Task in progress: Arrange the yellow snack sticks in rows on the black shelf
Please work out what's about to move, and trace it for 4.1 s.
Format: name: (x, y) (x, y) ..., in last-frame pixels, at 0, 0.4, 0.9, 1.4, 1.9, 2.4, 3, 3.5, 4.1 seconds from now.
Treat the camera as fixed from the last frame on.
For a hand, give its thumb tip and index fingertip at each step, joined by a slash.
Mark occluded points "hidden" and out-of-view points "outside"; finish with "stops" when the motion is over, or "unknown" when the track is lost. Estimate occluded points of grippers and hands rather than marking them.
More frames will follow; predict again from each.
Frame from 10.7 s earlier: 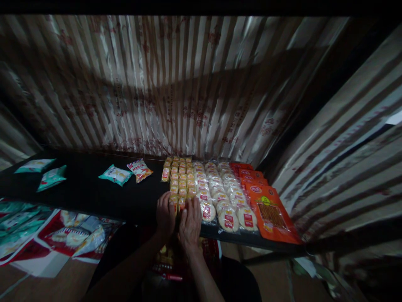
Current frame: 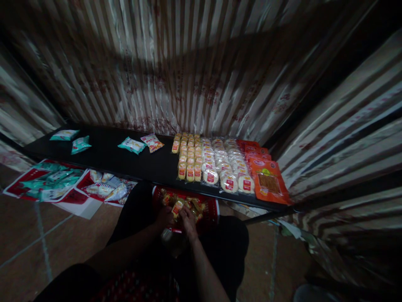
yellow snack stick with red label: (177, 208) (173, 205) (170, 192) (168, 179) (168, 170) (168, 167) (170, 161) (171, 157) (174, 152)
left hand: (173, 216)/(174, 214) (173, 214)/(174, 207) (169, 198)/(169, 193) (166, 185)/(167, 181) (167, 176)/(169, 174) (166, 173)/(168, 171) (168, 168)/(171, 166) (170, 164)/(172, 161) (172, 160)/(174, 154)
right hand: (180, 209)/(179, 208) (176, 207)/(176, 202) (173, 195)/(173, 196) (173, 186)/(171, 180) (171, 178)/(171, 172) (171, 175)/(171, 170) (169, 170)/(170, 167) (169, 166)/(171, 163) (170, 162)/(172, 158)

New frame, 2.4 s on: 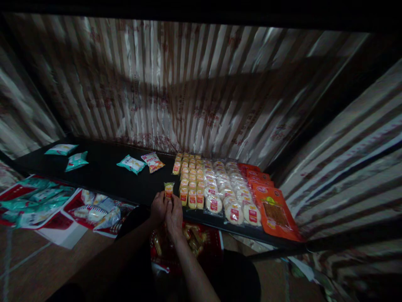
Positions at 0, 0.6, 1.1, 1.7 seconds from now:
yellow snack stick with red label: (168, 191) (170, 185) (171, 180) (175, 175)
left hand: (166, 198)/(168, 195) (168, 192)/(170, 189) (170, 187)/(172, 184) (172, 182)/(174, 176)
right hand: (171, 201)/(171, 195) (169, 195)/(170, 190) (169, 190)/(170, 185) (170, 185)/(172, 180)

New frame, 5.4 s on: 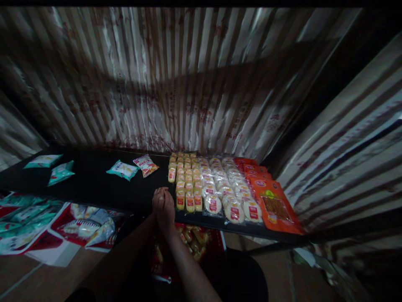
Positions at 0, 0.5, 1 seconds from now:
right hand: (162, 198)/(160, 191) (170, 213)/(164, 217) (172, 232)/(166, 232)

